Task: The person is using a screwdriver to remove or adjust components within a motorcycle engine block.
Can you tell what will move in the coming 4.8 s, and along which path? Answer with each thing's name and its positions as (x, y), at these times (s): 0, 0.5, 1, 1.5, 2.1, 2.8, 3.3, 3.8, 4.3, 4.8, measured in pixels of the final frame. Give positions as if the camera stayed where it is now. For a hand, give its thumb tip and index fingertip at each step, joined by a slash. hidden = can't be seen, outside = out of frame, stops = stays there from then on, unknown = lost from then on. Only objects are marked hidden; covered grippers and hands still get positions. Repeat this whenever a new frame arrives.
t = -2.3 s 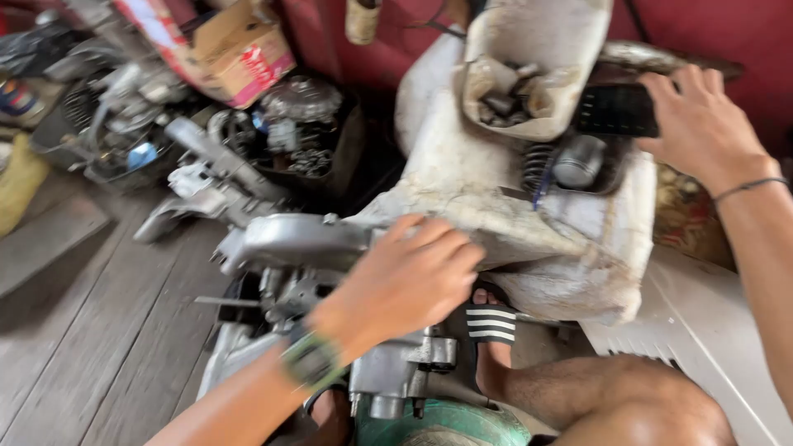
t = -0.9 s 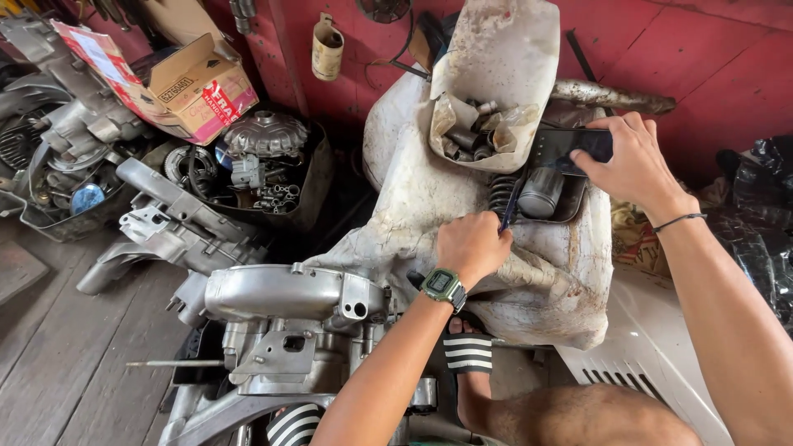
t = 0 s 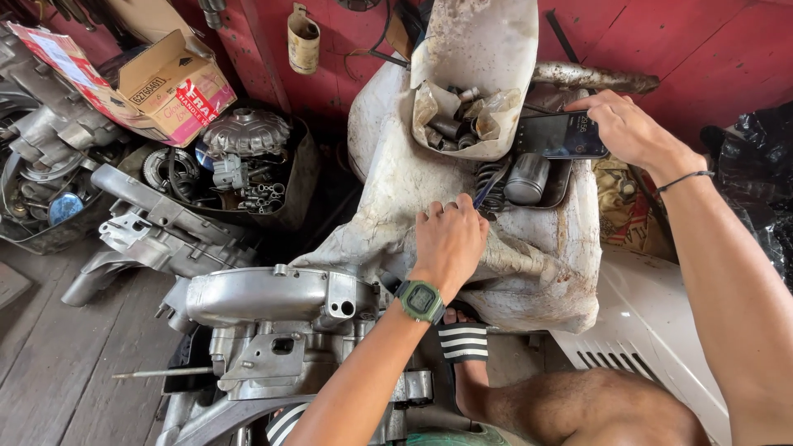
blue-handled brush: (492, 183) (495, 208) (479, 257) (367, 254) (314, 314) (311, 321) (291, 327) (311, 338) (302, 331) (305, 333)
left hand: (480, 218)/(459, 195) (489, 239)/(467, 240) (412, 315)/(433, 343) (368, 376)/(393, 370) (207, 280)/(219, 286) (221, 273)/(204, 302) (229, 267)/(214, 295) (218, 267)/(241, 277) (226, 268)/(222, 295) (226, 267)/(222, 294)
right hand: (597, 106)/(564, 113) (606, 109)/(571, 115) (589, 136)/(564, 145) (377, 274)/(360, 279) (370, 294)/(325, 286) (357, 304)/(359, 305) (325, 305)/(328, 307) (352, 336)/(354, 326) (367, 320)/(342, 317) (340, 335)/(347, 318)

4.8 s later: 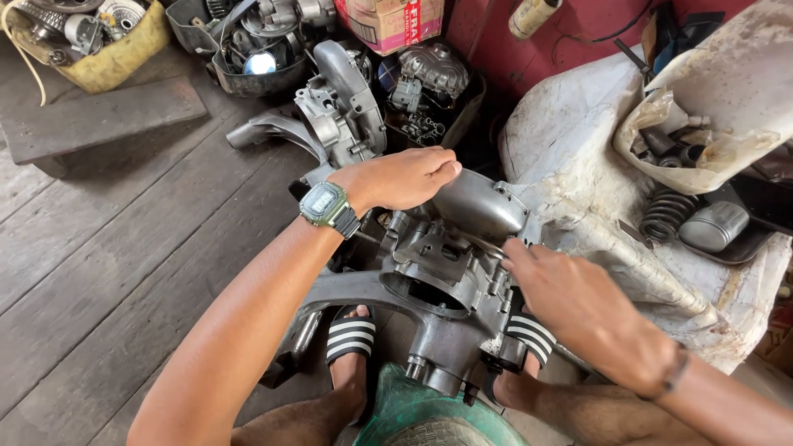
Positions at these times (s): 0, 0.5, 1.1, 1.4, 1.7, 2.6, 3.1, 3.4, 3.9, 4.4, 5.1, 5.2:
blue-handled brush: (498, 251) (477, 253) (474, 244) (473, 240) (470, 243) (455, 240) (459, 236) (462, 236) (465, 236) (452, 235) stops
left hand: (458, 166)/(436, 187) (460, 165)/(434, 186) (457, 164)/(458, 178) (451, 162)/(438, 190) (454, 162)/(439, 190) (453, 163)/(446, 190) (454, 161)/(444, 187) (454, 163)/(446, 188) stops
right hand: (514, 270)/(520, 260) (517, 276)/(496, 257) (488, 255)/(482, 247) (502, 262)/(492, 251) (503, 264)/(495, 256) (491, 261)/(478, 256) (490, 250)/(486, 257) (495, 255)/(484, 250) (492, 250)/(487, 247) (479, 251)/(476, 246) (476, 254)/(468, 246) (476, 253)/(465, 247)

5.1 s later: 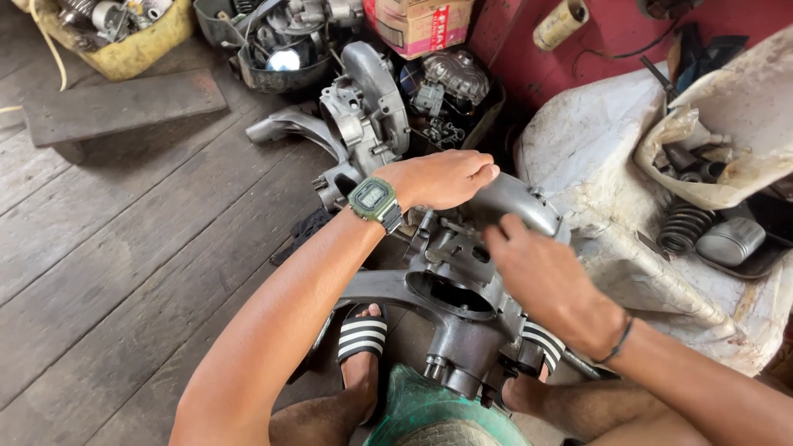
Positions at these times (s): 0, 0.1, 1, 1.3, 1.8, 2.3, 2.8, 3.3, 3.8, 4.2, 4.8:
blue-handled brush: (481, 235) (481, 233) (479, 203) (478, 191) (455, 170) (427, 165) (425, 158) (436, 149) (480, 241) (481, 234) (478, 248)
left hand: (491, 166)/(487, 189) (494, 168)/(486, 190) (491, 167)/(490, 177) (463, 168)/(465, 180) (395, 170)/(407, 171) (360, 185)/(352, 199) (385, 210)/(370, 230) (392, 211)/(376, 227) (386, 212)/(373, 228) (383, 209)/(370, 226) (380, 210)/(367, 223)
right hand: (507, 257)/(499, 249) (507, 257)/(495, 250) (509, 225)/(505, 240) (473, 213)/(474, 222) (444, 204)/(449, 208) (431, 197)/(440, 207) (427, 195)/(438, 204) (444, 190)/(447, 199) (509, 258)/(483, 235) (508, 260)/(486, 248) (517, 268)/(490, 252)

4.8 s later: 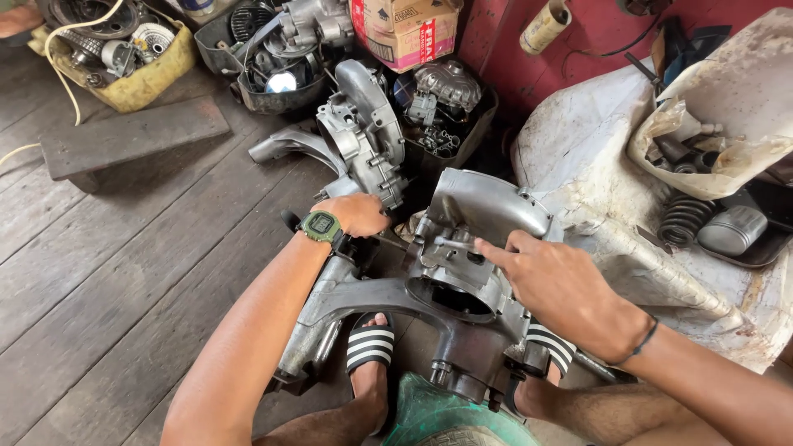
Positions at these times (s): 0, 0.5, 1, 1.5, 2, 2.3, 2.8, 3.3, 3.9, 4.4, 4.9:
blue-handled brush: (473, 248) (489, 248) (488, 251) (491, 241) (493, 233) (491, 244) (520, 265) (525, 287) (551, 279) (545, 297) (575, 286)
left hand: (379, 217)/(367, 230) (382, 217)/(368, 232) (383, 217)/(368, 233) (381, 220)/(368, 234) (382, 222)/(367, 234) (383, 216)/(370, 228) (387, 215)/(371, 226) (387, 216)/(372, 224) (390, 217)/(377, 223) (387, 213)/(375, 221) (447, 141)/(441, 168)
right hand: (512, 266)/(486, 251) (523, 273)/(499, 251) (514, 277)/(489, 244) (520, 262)/(494, 238) (517, 236)/(496, 231) (512, 259)/(509, 264) (553, 292)/(548, 282) (548, 310)/(549, 312) (560, 324)/(559, 319) (563, 311)/(558, 312) (596, 296)/(601, 310)

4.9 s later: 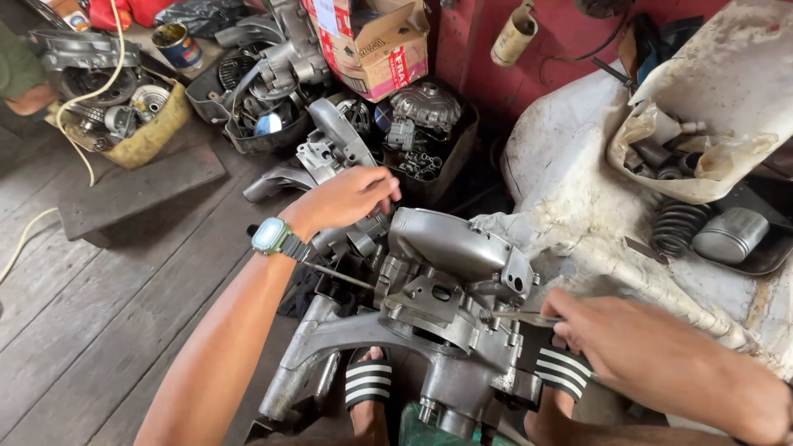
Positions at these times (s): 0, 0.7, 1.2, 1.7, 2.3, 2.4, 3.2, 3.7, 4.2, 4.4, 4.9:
blue-handled brush: (539, 318) (549, 268) (530, 264) (498, 273) (503, 272) (499, 276) (515, 267) (516, 272) (539, 261) (527, 253) (507, 279)
left hand: (394, 181)/(396, 205) (446, 206)/(419, 231) (451, 204)/(407, 212) (451, 202)/(407, 212) (449, 203)/(407, 213) (450, 202)/(407, 213) (449, 201)/(406, 211) (450, 203)/(407, 213) (451, 204)/(410, 225) (434, 197)/(435, 224) (436, 203)/(437, 228)
right hand: (560, 329)/(568, 342) (559, 279)/(559, 267) (553, 272)/(535, 278) (543, 272)/(526, 288) (532, 277)/(503, 270) (540, 281)/(527, 291) (555, 277)/(531, 272) (525, 285)/(542, 268) (541, 273)/(560, 264) (528, 259)/(537, 233) (505, 283)/(504, 271)

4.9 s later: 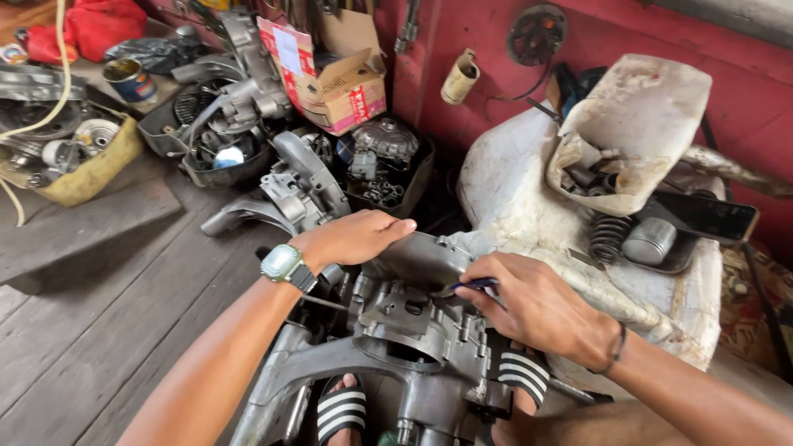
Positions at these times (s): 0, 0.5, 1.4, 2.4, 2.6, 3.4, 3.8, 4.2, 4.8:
blue-handled brush: (468, 285) (465, 284) (479, 281) (470, 283) (482, 282) (487, 292) (481, 292) (508, 282) (486, 296)
left hand: (400, 223)/(401, 248) (413, 221)/(374, 234) (414, 223)/(374, 236) (408, 215)/(387, 253) (408, 214)/(387, 253) (408, 216)/(385, 253) (409, 220)/(386, 257) (408, 218)/(388, 255) (406, 218)/(395, 256)
right hand: (467, 290)/(465, 279) (466, 295)/(471, 271) (477, 287)/(482, 266) (472, 288)/(477, 272) (485, 287)/(494, 274) (483, 298)/(501, 289) (473, 293)/(494, 288) (498, 280)/(514, 278) (486, 297)/(499, 293)

